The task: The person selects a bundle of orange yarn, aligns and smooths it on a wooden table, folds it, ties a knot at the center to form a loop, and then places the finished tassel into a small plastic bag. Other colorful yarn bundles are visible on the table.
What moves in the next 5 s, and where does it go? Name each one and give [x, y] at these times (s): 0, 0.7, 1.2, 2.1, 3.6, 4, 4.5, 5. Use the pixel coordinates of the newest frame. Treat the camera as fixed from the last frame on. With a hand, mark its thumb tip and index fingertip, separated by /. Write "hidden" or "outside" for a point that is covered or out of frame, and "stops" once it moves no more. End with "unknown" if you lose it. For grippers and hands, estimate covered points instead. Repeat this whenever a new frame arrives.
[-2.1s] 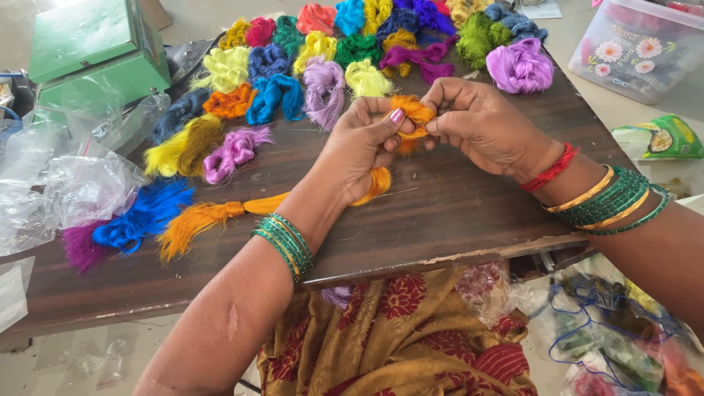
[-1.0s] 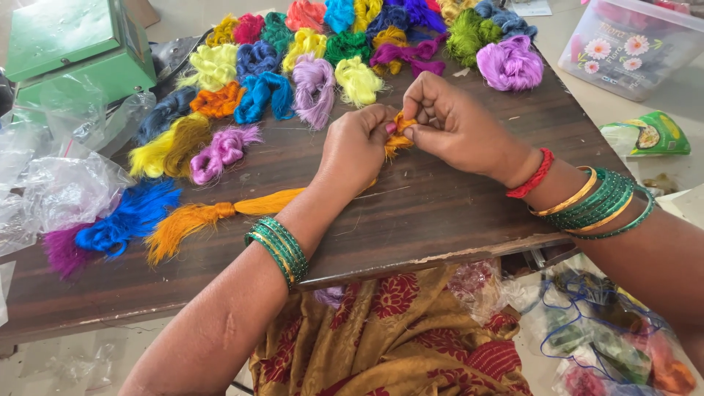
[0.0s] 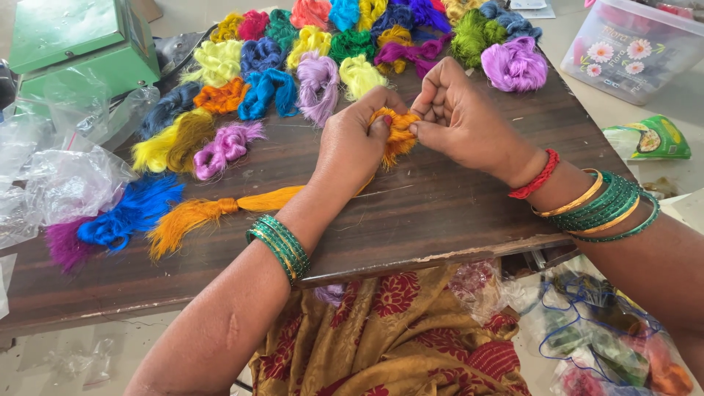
golden-orange yarn bundle: [372, 174] [369, 181] [367, 182] [411, 130] [388, 108] [391, 139] [366, 176] [340, 188]
left hand: [386, 120]/[398, 106] [403, 121]/[413, 121] [401, 124]/[404, 117] [400, 114]/[385, 118] [381, 93]/[365, 73] [392, 95]/[378, 64] [391, 95]/[394, 122] [387, 107]/[391, 109]
right hand: [412, 129]/[424, 100] [421, 125]/[418, 107] [423, 124]/[408, 119] [457, 116]/[451, 123] [408, 129]/[396, 139] [423, 141]/[411, 143] [424, 104]/[416, 100] [408, 111]/[403, 112]

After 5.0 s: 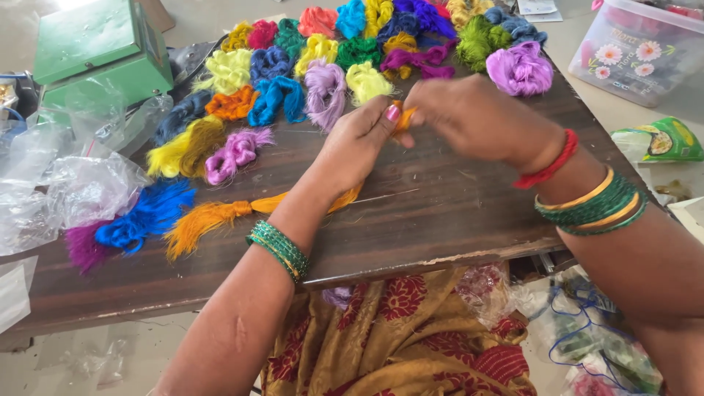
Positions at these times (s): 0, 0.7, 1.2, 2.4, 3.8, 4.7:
golden-orange yarn bundle: [348, 194] [375, 176] [372, 180] [351, 194] [363, 184] [350, 181]
left hand: [394, 113]/[398, 116] [374, 98]/[384, 111] [386, 103]/[396, 115] [388, 129]/[398, 93] [386, 109]/[393, 113] [383, 98]/[352, 64]
right hand: [415, 118]/[410, 119] [404, 110]/[390, 106] [404, 126]/[398, 111] [400, 126]/[377, 115] [396, 121]/[399, 113] [407, 112]/[404, 107]

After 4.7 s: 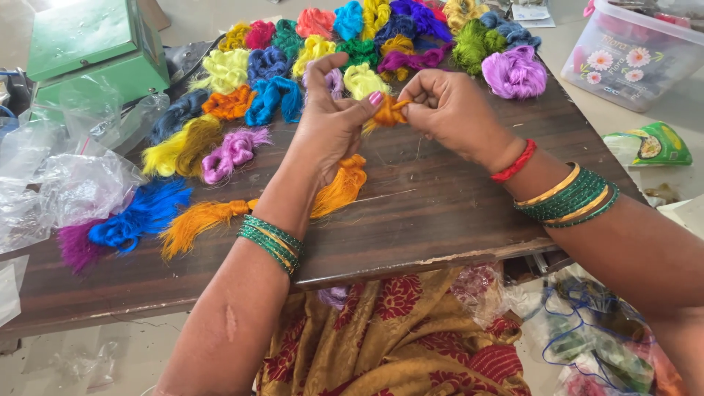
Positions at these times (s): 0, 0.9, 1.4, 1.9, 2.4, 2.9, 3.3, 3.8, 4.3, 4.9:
golden-orange yarn bundle: [347, 178] [335, 182] [449, 80] [379, 114] [349, 196] [281, 162] [330, 219] [288, 122] [329, 164] [336, 149]
left hand: [380, 95]/[349, 62] [393, 123]/[358, 40] [343, 146]/[345, 132] [220, 141]/[229, 128] [197, 244]/[207, 210] [107, 150]/[112, 137] [234, 279]/[237, 131] [261, 138]/[279, 160] [323, 129]/[366, 141] [344, 165]/[367, 152]
right hand: [404, 109]/[400, 105] [421, 100]/[412, 69] outside [545, 65]/[540, 62] [494, 145]/[467, 131] [355, 191]/[366, 200] [357, 204]/[367, 187] [397, 147]/[382, 141] [346, 128]/[334, 117] [345, 128]/[328, 127]

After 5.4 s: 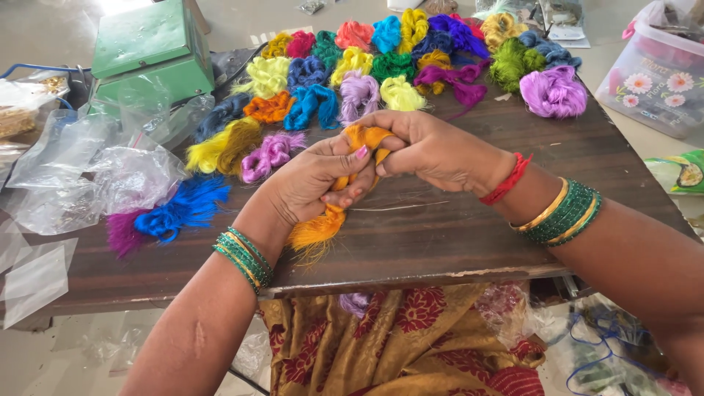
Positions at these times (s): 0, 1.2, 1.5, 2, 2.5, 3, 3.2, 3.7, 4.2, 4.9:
golden-orange yarn bundle: [363, 145] [359, 145] [355, 173] [361, 145] [379, 118] [360, 72] [389, 74] [378, 61] [322, 156] [379, 134]
left hand: [365, 148]/[388, 151] [353, 133]/[360, 127] [361, 142]/[375, 138] [354, 128]/[362, 135] [349, 156]/[339, 157] [260, 81]/[266, 96] [283, 98]/[286, 111] [288, 109]/[288, 118] [161, 80]/[203, 79] [373, 180]/[352, 169]
right hand: [385, 171]/[347, 136] [380, 131]/[386, 117] [380, 136]/[373, 130] [381, 150]/[380, 130] [462, 69]/[449, 64] [471, 63]/[464, 58] [501, 32]/[495, 32] [527, 16]/[526, 26] [415, 197]/[408, 194] [422, 117]/[411, 106]

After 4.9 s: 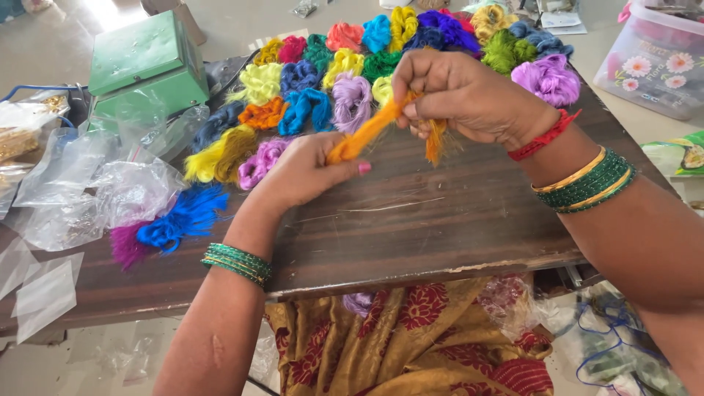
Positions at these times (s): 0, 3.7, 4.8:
golden-orange yarn bundle: [368, 130] [482, 83] [482, 83]
deep orange yarn bundle: hidden [646, 169] [439, 147]
small clear plastic bag: hidden [671, 147] [458, 161]
left hand: [366, 176]/[345, 167] [456, 199]/[468, 164] [421, 144]/[405, 130]
right hand: [410, 111]/[399, 100] [685, 152]/[664, 163] unknown

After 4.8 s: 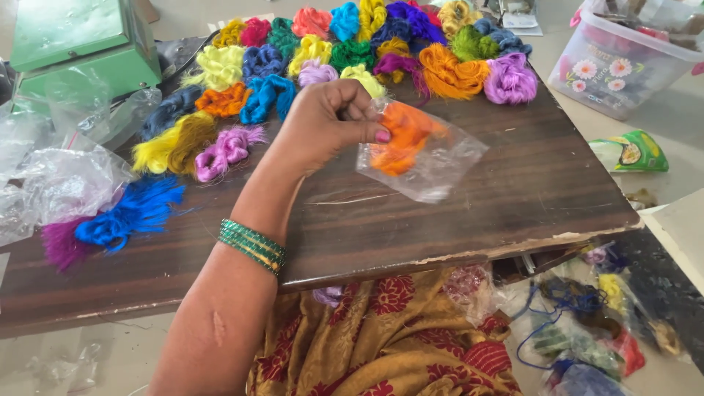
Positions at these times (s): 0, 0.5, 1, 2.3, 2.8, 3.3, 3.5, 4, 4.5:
deep orange yarn bundle: [403, 137] [359, 165] [359, 165] [365, 119] [362, 120] [357, 105] [360, 113] [354, 117] [358, 128]
small clear plastic bag: [421, 152] [349, 86] hidden [333, 311] stops
left hand: [386, 135]/[369, 120] [339, 50]/[318, 57] [344, 323]/[359, 296] [341, 102]/[340, 99] [358, 119]/[351, 93] [328, 105]/[331, 89] [337, 110]/[337, 94] [332, 114]/[340, 99] [353, 110]/[358, 97]

